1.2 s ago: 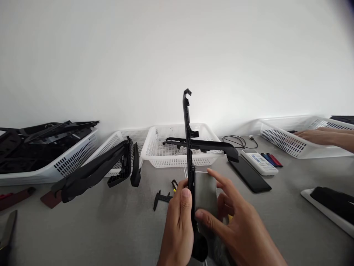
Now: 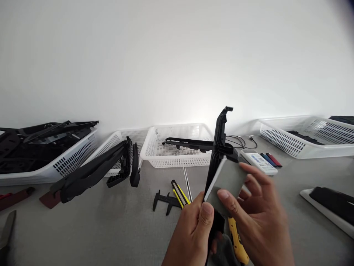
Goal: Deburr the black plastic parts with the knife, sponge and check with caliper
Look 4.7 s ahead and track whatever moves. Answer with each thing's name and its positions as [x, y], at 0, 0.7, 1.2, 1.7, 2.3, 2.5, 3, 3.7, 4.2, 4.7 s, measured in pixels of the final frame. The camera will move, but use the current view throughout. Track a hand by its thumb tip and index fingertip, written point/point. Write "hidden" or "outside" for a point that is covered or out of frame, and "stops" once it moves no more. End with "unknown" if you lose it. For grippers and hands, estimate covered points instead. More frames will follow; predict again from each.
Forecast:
long black plastic trim part: [212, 177] [204, 182] [203, 183] [208, 195] [210, 193] [204, 194] [202, 176] [208, 199] [211, 203] [220, 208]
gray and white sanding sponge: [226, 185] [218, 186] [217, 188] [231, 183] [240, 178] [227, 187] [221, 188] [237, 193] [244, 188] [250, 183]
left hand: [208, 197]/[222, 199] [217, 203]/[214, 186] [218, 202]/[214, 186] [224, 204]/[223, 192] [216, 195]/[229, 199] [207, 194]/[218, 189] [215, 201]/[214, 181] [220, 228]/[211, 174] [223, 208]/[206, 176] [229, 206]/[224, 185]
right hand: [220, 188]/[234, 165] [221, 188]/[233, 167] [220, 189]/[232, 172] [232, 181]/[247, 173] [236, 183]/[252, 171] [227, 190]/[238, 171] [217, 191]/[236, 180] [242, 186]/[251, 195] unknown

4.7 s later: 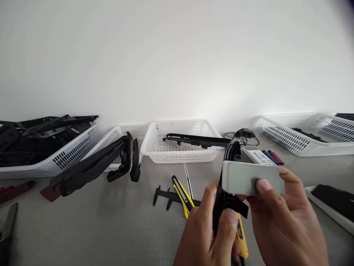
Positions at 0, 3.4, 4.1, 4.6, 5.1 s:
long black plastic trim part: [221, 203] [192, 193] [214, 207] [209, 177] [218, 190]
gray and white sanding sponge: [253, 179] [220, 205] [230, 185] [226, 197] [241, 176]
left hand: [231, 201]/[226, 181] [180, 191]/[194, 173] [204, 188]/[213, 182] [204, 188]/[221, 176] [215, 190]/[225, 177]
right hand: [252, 180]/[259, 168] [227, 195]/[221, 171] [231, 187]/[229, 168] [230, 187]/[226, 176] [238, 177]/[242, 167]

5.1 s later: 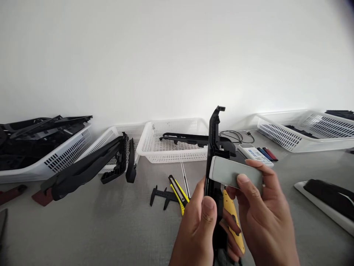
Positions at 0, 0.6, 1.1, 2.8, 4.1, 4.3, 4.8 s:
long black plastic trim part: [213, 189] [198, 182] [188, 172] [172, 168] [132, 168] [134, 167] [155, 158]
gray and white sanding sponge: [236, 174] [219, 204] [213, 186] [201, 205] [197, 217] [191, 221] [185, 204]
left hand: [209, 189]/[221, 176] [178, 187]/[190, 172] [176, 184]/[186, 168] [162, 180]/[182, 178] [130, 182]/[149, 175] [132, 181]/[151, 175] [154, 178]/[168, 174]
right hand: [233, 176]/[237, 166] [216, 186]/[216, 177] [218, 180]/[215, 168] [204, 194]/[201, 187] [208, 229]/[196, 227] [205, 236]/[194, 233] [191, 222]/[177, 192]

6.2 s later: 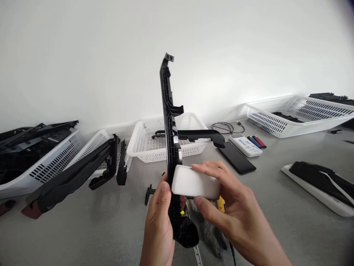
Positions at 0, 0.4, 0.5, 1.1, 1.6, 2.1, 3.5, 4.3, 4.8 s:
long black plastic trim part: [173, 154] [166, 157] [167, 159] [142, 160] [185, 158] [190, 161] [176, 174] [196, 188] [190, 196]
gray and white sanding sponge: [196, 183] [201, 202] [196, 205] [192, 221] [218, 175] [212, 166] [198, 169] [205, 168] [214, 174]
left hand: [166, 179]/[173, 178] [158, 177]/[176, 174] [160, 178]/[176, 173] [144, 175]/[158, 169] [175, 180]/[190, 181] [182, 180]/[198, 185] [172, 179]/[180, 176] [185, 194]/[194, 189] [203, 190]/[203, 180]
right hand: [196, 192]/[190, 168] [200, 191]/[207, 203] [193, 188]/[203, 200] [184, 206]/[196, 211] [230, 164]/[224, 179] [214, 180]/[211, 177] [210, 183]/[199, 171] [227, 160]/[226, 178] [230, 172]/[235, 171]

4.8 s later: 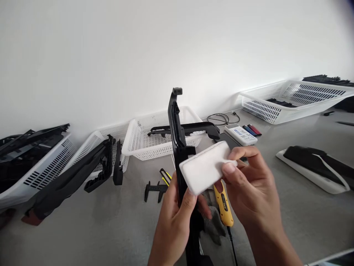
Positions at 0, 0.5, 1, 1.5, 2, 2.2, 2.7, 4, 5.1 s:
long black plastic trim part: [185, 191] [201, 197] [206, 212] [199, 206] [189, 211] [175, 192] [138, 216] [151, 154] [140, 168]
gray and white sanding sponge: [206, 167] [207, 155] [222, 156] [222, 143] [205, 188] [204, 172] [184, 189] stops
yellow rotary tool: [223, 204] [223, 204] [223, 204] [223, 204] [223, 204] [223, 204] [223, 204] [219, 194] [247, 261]
left hand: [197, 183]/[198, 174] [209, 206]/[215, 197] [222, 228]/[221, 224] [218, 219]/[215, 215] [203, 203]/[204, 216] [188, 186]/[190, 195] [117, 181]/[136, 184] [169, 187]/[170, 173] [150, 184]/[151, 167]
right hand: [222, 163]/[227, 162] [218, 154]/[225, 157] [244, 151]/[243, 151] [229, 152]/[231, 151] [202, 173]/[212, 182] [209, 159]/[215, 172] [178, 217]/[178, 212] [210, 189]/[209, 166] outside/[197, 251]

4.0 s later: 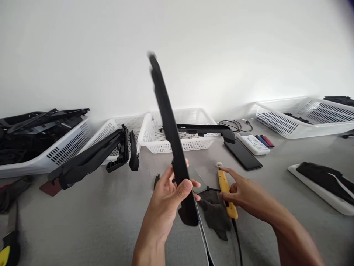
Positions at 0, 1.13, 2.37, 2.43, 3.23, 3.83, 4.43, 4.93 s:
long black plastic trim part: [174, 144] [160, 156] [163, 153] [165, 153] [183, 152] [183, 160] [202, 151] [186, 167]
yellow rotary tool: [227, 194] [267, 248] [220, 214] [222, 213] [220, 189] [218, 191] [226, 188] [231, 182]
left hand: [192, 175]/[188, 164] [169, 172]/[169, 157] [144, 162]/[169, 157] [148, 162]/[171, 158] [171, 178]/[179, 164] [169, 187]/[172, 172] [176, 180]/[178, 164] [173, 182]/[174, 167]
right hand: [219, 189]/[218, 168] outside/[210, 238] [232, 232]/[213, 202] [232, 230]/[213, 200] [224, 199]/[210, 177] [222, 198]/[209, 178] [227, 201]/[217, 179] [233, 192]/[224, 175]

